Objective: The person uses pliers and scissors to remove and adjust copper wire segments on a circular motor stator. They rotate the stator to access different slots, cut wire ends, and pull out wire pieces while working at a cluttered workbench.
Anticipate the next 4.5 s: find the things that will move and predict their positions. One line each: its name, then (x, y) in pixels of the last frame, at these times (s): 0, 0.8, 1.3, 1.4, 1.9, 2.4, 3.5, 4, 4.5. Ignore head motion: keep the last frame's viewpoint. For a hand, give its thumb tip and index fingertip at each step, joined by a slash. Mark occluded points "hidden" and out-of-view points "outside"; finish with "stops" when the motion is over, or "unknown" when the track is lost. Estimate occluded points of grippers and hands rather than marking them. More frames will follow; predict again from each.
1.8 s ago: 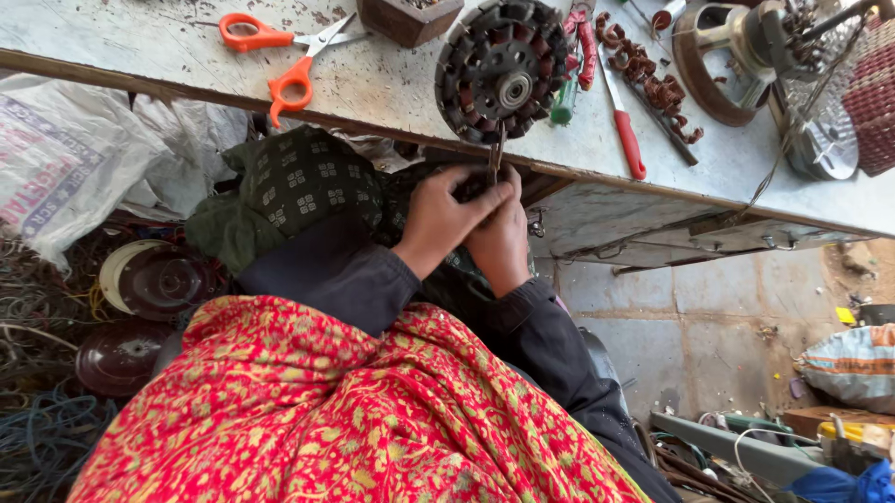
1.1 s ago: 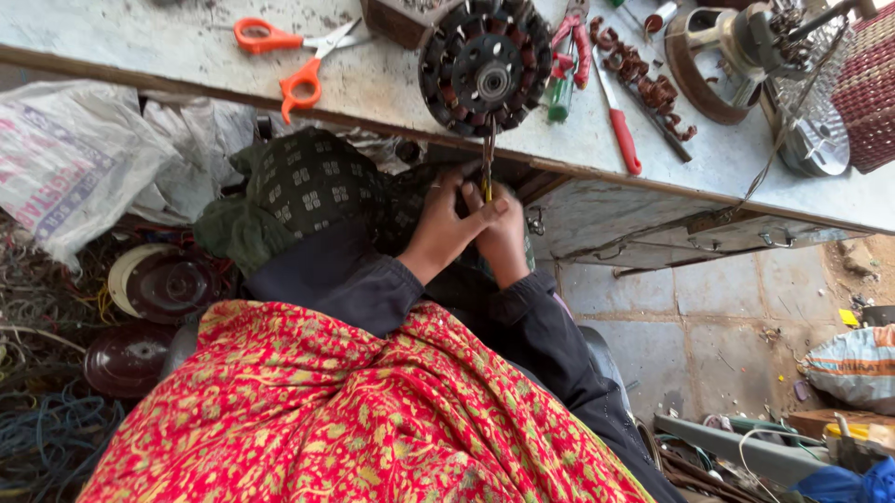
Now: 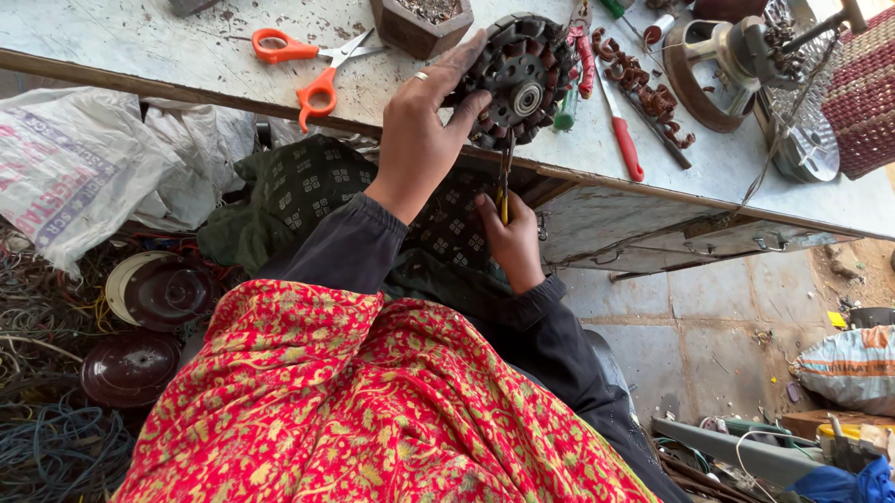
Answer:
round motor stator with copper coils: (513, 81) (511, 80) (472, 102) (469, 101) (514, 95) (531, 99) (507, 100) (504, 98) (498, 96)
yellow and red handled cutting pliers: (505, 182) (501, 178) (491, 188) (489, 189) (489, 187) (486, 197) (499, 207) stops
left hand: (488, 100)/(478, 41) (524, 234)/(487, 185) (520, 240)/(480, 208) (509, 240)/(469, 207) (518, 63)/(498, 31) (513, 76)/(514, 52) (510, 68)/(515, 57) (512, 67)/(515, 51) (502, 61)/(508, 49)
right hand: (481, 197)/(484, 207) (477, 192)/(476, 204) (472, 198)/(472, 206) (472, 199)/(473, 209) (473, 211)/(484, 194) (470, 228)/(464, 209) (484, 217)/(473, 225) (477, 209)/(478, 223) (484, 213)/(472, 221)

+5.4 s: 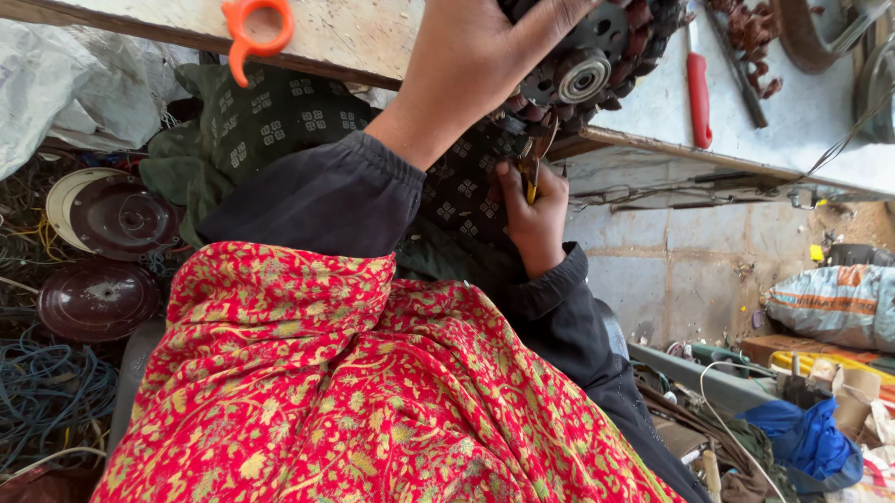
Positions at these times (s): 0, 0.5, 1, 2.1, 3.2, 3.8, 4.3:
round motor stator with copper coils: (580, 56) (561, 45) (585, 11) stops
yellow and red handled cutting pliers: (531, 170) (507, 184) (549, 245) (501, 334) (492, 312) (512, 301) (510, 248)
left hand: outside outside/(520, 19) unknown
right hand: (503, 164)/(501, 177) (477, 207)/(475, 166) (526, 281)/(485, 221) (527, 345)/(515, 326) (508, 323)/(501, 298) (517, 339)/(513, 290) (514, 326)/(434, 239)

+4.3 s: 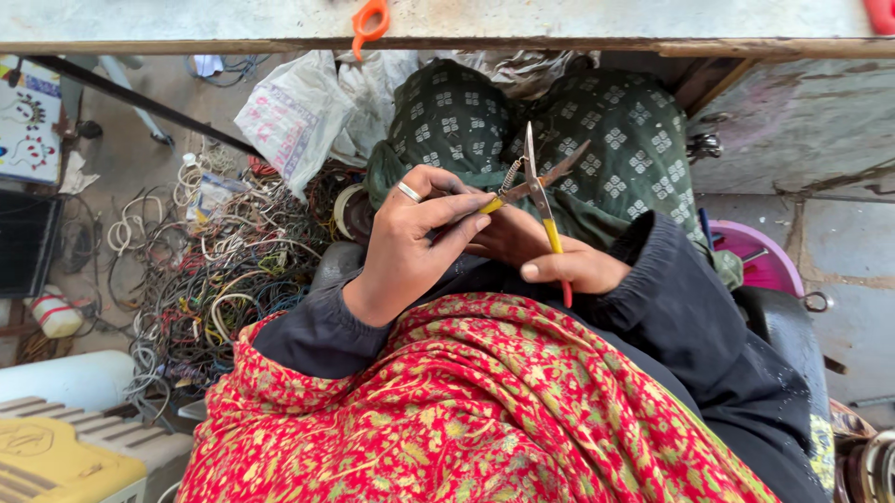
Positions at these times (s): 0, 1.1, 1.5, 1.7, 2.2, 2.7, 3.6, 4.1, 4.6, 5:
yellow and red handled cutting pliers: (536, 200) (538, 203) (523, 191) (502, 210) (493, 218) (507, 215) outside outside outside outside
orange-handled scissors: (369, 20) (369, 20) (369, 20) (369, 20) (369, 20) (369, 20) outside outside (554, 173) (613, 154)
left hand: (480, 220)/(485, 199) (511, 233)/(515, 177) (479, 208)/(499, 193) (480, 212)/(501, 192) (491, 227)/(509, 206) (497, 232)/(509, 216) (421, 27)/outside outside (578, 168)/(588, 146) (579, 229)/(600, 151)
right hand: (529, 278)/(476, 199) (521, 230)/(506, 251) (512, 222)/(485, 250) (498, 244)/(488, 257) (493, 279)/(482, 264) (501, 268)/(480, 253) (805, 23)/outside outside (570, 232)/(526, 178) (589, 186)/(616, 153)

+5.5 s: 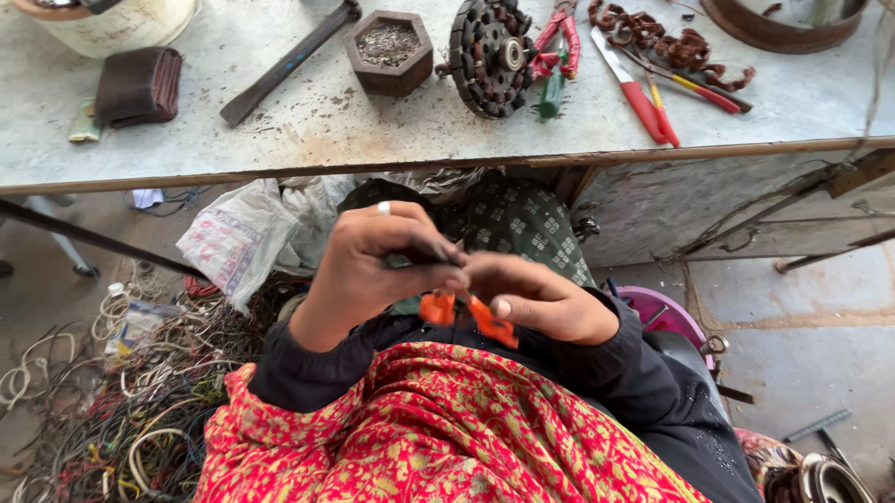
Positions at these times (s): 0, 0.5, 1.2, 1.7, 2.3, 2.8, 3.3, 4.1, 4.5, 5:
round motor stator with copper coils: (492, 54) (492, 54) (492, 54) (492, 54) (497, 57) (454, 84) (427, 86) (410, 99) (401, 97) (398, 103)
orange-handled scissors: (461, 293) (477, 285) (507, 287) (485, 290) (459, 234) (464, 244) (499, 233) (508, 226) (500, 224) (502, 217)
left hand: (457, 272)/(453, 257) (448, 228)/(454, 216) (440, 209)/(447, 193) (457, 219)/(459, 180) outside/(487, 0) (420, 46)/(426, 32) (409, 66)/(416, 46) (399, 72)/(405, 47) stops
right hand: (500, 298)/(465, 271) (513, 315)/(450, 280) (552, 305)/(471, 283) (507, 319)/(453, 268) (465, 251)/(452, 212) (467, 262)/(454, 228) (486, 252)/(480, 221) (483, 255)/(488, 207) (474, 245)/(482, 207) (477, 239)/(487, 197)

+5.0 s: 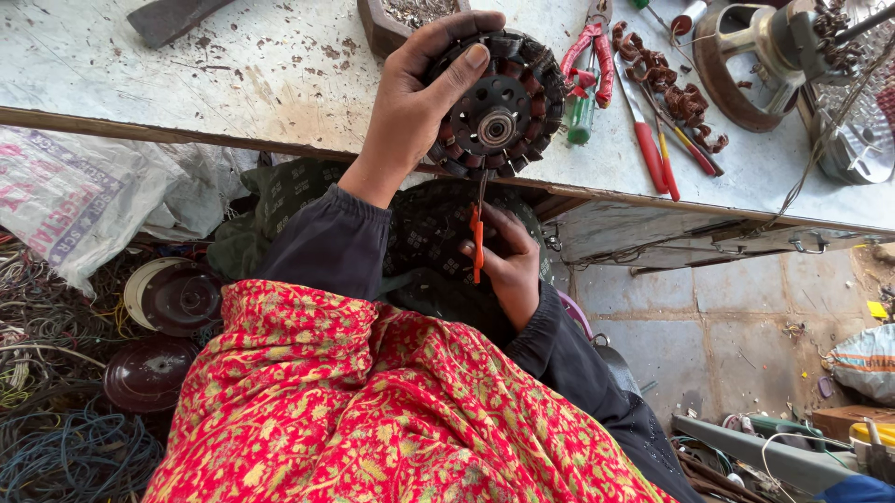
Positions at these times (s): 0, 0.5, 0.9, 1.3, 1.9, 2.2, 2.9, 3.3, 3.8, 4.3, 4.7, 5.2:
round motor stator with copper coils: (492, 106) (494, 105) (495, 107) (496, 103) (501, 110) (497, 112) (494, 116) (499, 111) (488, 104) (496, 110) (484, 107) (502, 122)
orange-handled scissors: (478, 224) (481, 225) (478, 226) (479, 219) (483, 221) (479, 224) (478, 227) (485, 228) (484, 224) (483, 244) (469, 255) (484, 235)
left hand: (479, 60)/(493, 25) (480, 59)/(493, 26) (483, 61)/(496, 27) (483, 58)/(493, 22) (488, 71)/(496, 35) (487, 67)/(493, 33) (486, 75)/(491, 41) (490, 69)/(489, 40) (479, 66)/(483, 28) (484, 70)/(482, 60) (472, 68)/(470, 33) (462, 91)/(457, 56)
right hand: (463, 249)/(479, 205) (465, 253)/(472, 202) (462, 260)/(462, 200) (462, 250)/(467, 205) (473, 258)/(458, 200) (461, 252)/(457, 216) (455, 254)/(458, 218) (463, 240)/(464, 232) (458, 250)/(461, 215) (457, 260)/(462, 257) (447, 283)/(450, 264) (458, 258)/(471, 236)

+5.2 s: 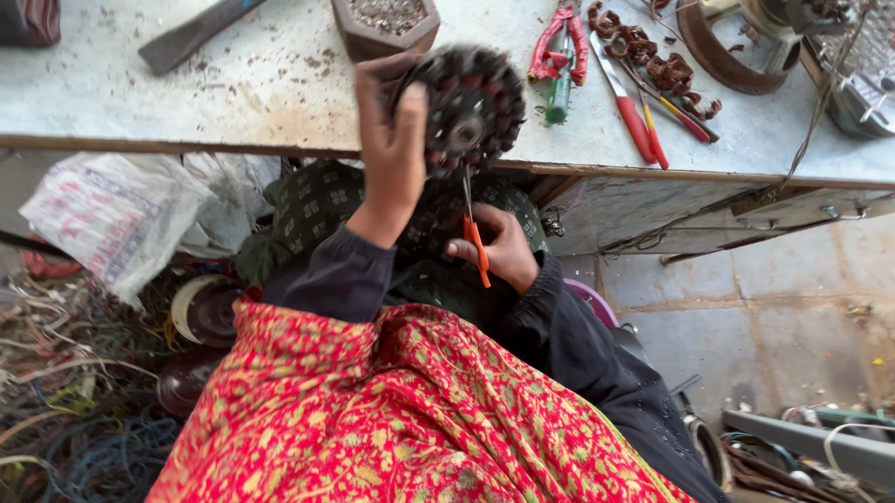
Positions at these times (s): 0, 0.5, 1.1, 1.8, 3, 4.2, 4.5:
round motor stator with copper coils: (459, 112) (467, 107) (477, 84) (466, 102) (461, 101) (478, 111) (479, 111)
orange-handled scissors: (473, 226) (484, 219) (499, 216) (494, 225) (498, 212) (497, 223) (511, 226)
left hand: (416, 87)/(409, 54) (468, 73)/(453, 47) (472, 66)/(463, 31) (466, 78)/(459, 52) (472, 82)/(456, 43) (484, 90)/(473, 62) (485, 87)/(482, 65)
right hand: (447, 250)/(462, 228) (463, 247)/(481, 219) (475, 240)/(482, 213) (466, 257)/(478, 220) (470, 233)/(478, 217) (478, 227)/(479, 218) (487, 244)/(486, 239)

